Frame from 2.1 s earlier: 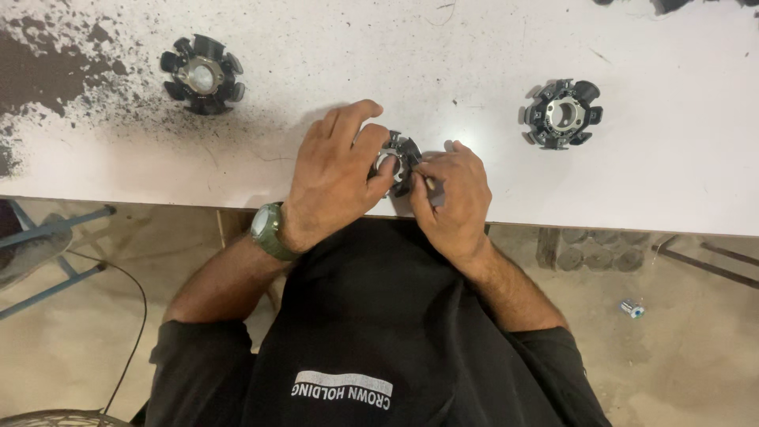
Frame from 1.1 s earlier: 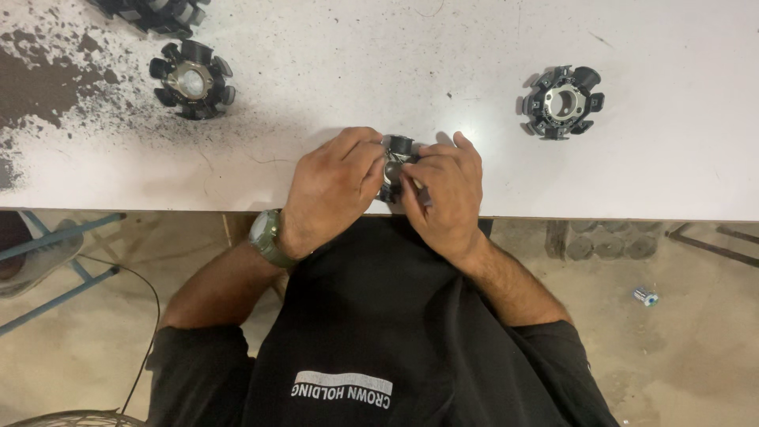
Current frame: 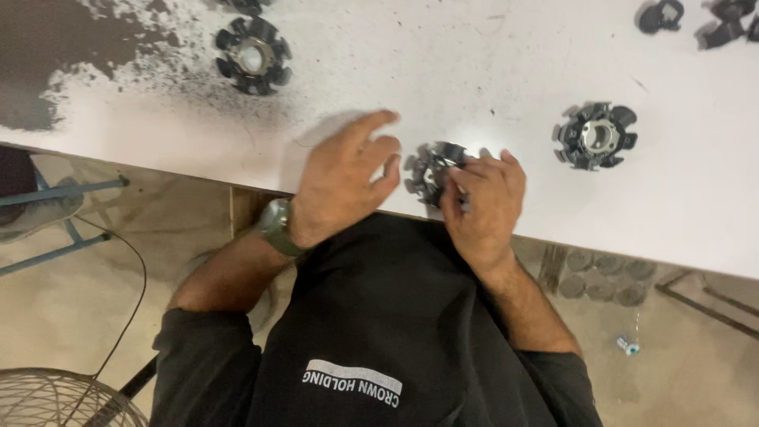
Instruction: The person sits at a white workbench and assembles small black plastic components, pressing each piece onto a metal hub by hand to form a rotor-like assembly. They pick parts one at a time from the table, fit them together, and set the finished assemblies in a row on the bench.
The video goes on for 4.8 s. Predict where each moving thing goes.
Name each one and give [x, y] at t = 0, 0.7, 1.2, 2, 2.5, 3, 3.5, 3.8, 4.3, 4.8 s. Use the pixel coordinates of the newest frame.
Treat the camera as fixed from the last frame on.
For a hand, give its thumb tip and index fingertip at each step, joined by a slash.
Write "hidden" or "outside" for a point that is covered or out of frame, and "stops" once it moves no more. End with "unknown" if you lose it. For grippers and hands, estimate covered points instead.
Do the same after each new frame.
black stator with metal hub: [438, 173] [563, 149] [564, 154] [564, 154] [564, 154] [564, 154] [564, 154] [564, 154] [564, 154] [599, 137]
black stator with metal hub: [251, 56] [408, 164] [407, 163] [408, 164] [408, 164] [410, 165] [413, 171] [412, 170] [416, 174] [532, 168]
black stator with metal hub: [595, 135] [632, 119] [630, 120] [630, 120] [630, 120] [630, 120] [630, 120] [630, 120] [630, 120] [660, 101]
small scraper tool: [460, 190] [555, 176] [437, 184] [437, 185] [447, 182] [442, 178] [433, 190] [431, 185] [424, 180] [551, 174]
left hand: [398, 157]/[392, 140] [428, 202]/[415, 139] [406, 171]/[404, 158] [407, 168]/[403, 163] [401, 165]/[390, 150] [397, 155]/[398, 138] [399, 162]/[405, 146] [399, 168]/[400, 154] [394, 183]/[396, 171] [276, 18]/outside
right hand: [454, 180]/[458, 173] [550, 175]/[567, 171] [429, 181]/[433, 169] [429, 181]/[433, 171] [438, 176]/[443, 168] [433, 173]/[440, 164] [424, 181]/[430, 176] [421, 179]/[427, 175] [423, 178]/[425, 175] [545, 167]/[555, 163]

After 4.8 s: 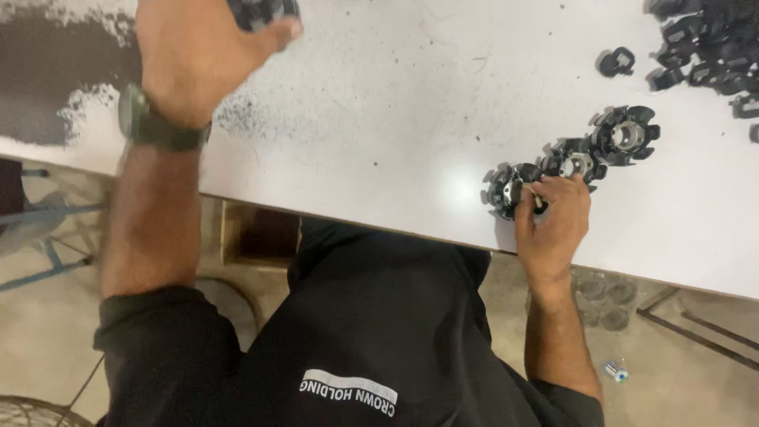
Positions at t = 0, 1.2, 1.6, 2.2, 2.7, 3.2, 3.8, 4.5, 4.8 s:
black stator with metal hub: [574, 164] [609, 162] stops
black stator with metal hub: [516, 191] [551, 183] stops
black stator with metal hub: [624, 134] [653, 126] stops
black stator with metal hub: [263, 9] [413, 190] stops
small scraper tool: [534, 197] [442, 212] [438, 210] [439, 209] [437, 212] stops
left hand: [291, 52]/outside [414, 201]/[414, 184] [411, 198]/[410, 194] [408, 196]/[406, 191] [414, 194]/[414, 184] [412, 198]/[408, 190] [408, 196]/[404, 190] [408, 194]/[406, 188] [411, 201]/[408, 192]
right hand: [528, 191]/[536, 187] [436, 209]/[442, 201] [429, 205]/[436, 196] [430, 205]/[437, 194] [428, 207]/[434, 197] stops

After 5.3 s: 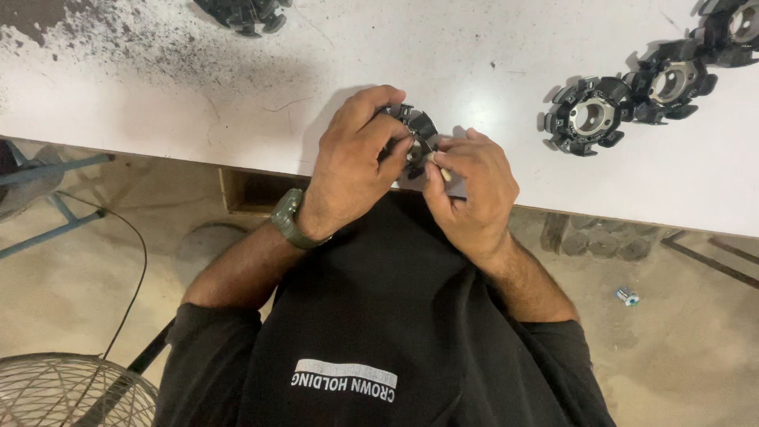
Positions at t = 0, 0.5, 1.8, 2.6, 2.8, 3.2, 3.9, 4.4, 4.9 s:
black stator with metal hub: [406, 140] [407, 141] [405, 144] [408, 148] [406, 149] [404, 144] [413, 150] [413, 149] [435, 134]
small scraper tool: [441, 171] [441, 173] [436, 172] [434, 177] [459, 170] [446, 161] [435, 172] [432, 175] [455, 152]
left hand: [410, 143]/[401, 135] [410, 145]/[402, 138] [404, 148]/[399, 141] [406, 144]/[401, 135] [398, 149]/[385, 135] [396, 138]/[393, 121] [399, 138]/[401, 124] [389, 150]/[393, 137] [358, 100]/[331, 67]
right hand: [429, 163]/[441, 156] [430, 165]/[439, 159] [424, 162]/[431, 156] [431, 171]/[433, 166] [444, 161]/[453, 158] [434, 151]/[443, 146] [424, 162]/[431, 157] [421, 162]/[428, 159] [447, 132]/[452, 127]

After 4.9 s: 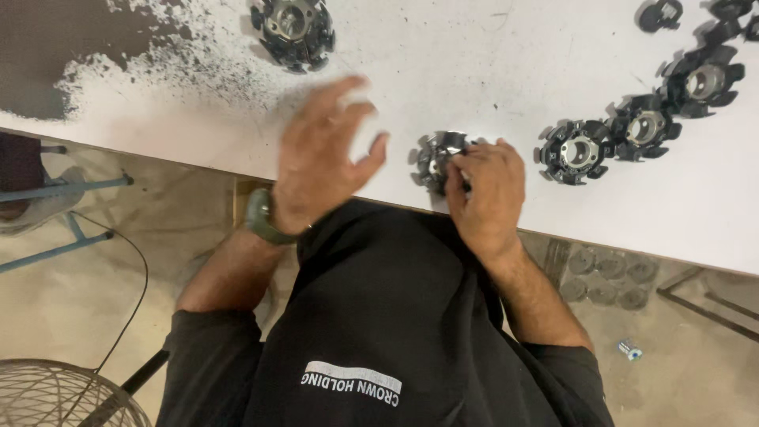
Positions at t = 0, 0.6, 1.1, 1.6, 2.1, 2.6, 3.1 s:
black stator with metal hub: [445, 163] [561, 79] stops
black stator with metal hub: [289, 24] [421, 164] [422, 152] [420, 155] [420, 156] [416, 157] [424, 160]
small scraper tool: [463, 178] [502, 176] [443, 187] [444, 186] [444, 189] [448, 188] [449, 180]
left hand: [382, 129]/[364, 100] [406, 191]/[450, 110] [417, 171]/[413, 153] [417, 176]/[415, 169] [413, 164]/[411, 156] [410, 163]/[402, 151] [410, 156]/[411, 136]
right hand: [456, 161]/[460, 155] [500, 184]/[516, 179] [438, 185]/[446, 176] [437, 181]/[444, 170] [436, 182]/[442, 173] [440, 177]/[446, 171] [442, 173]/[450, 165]

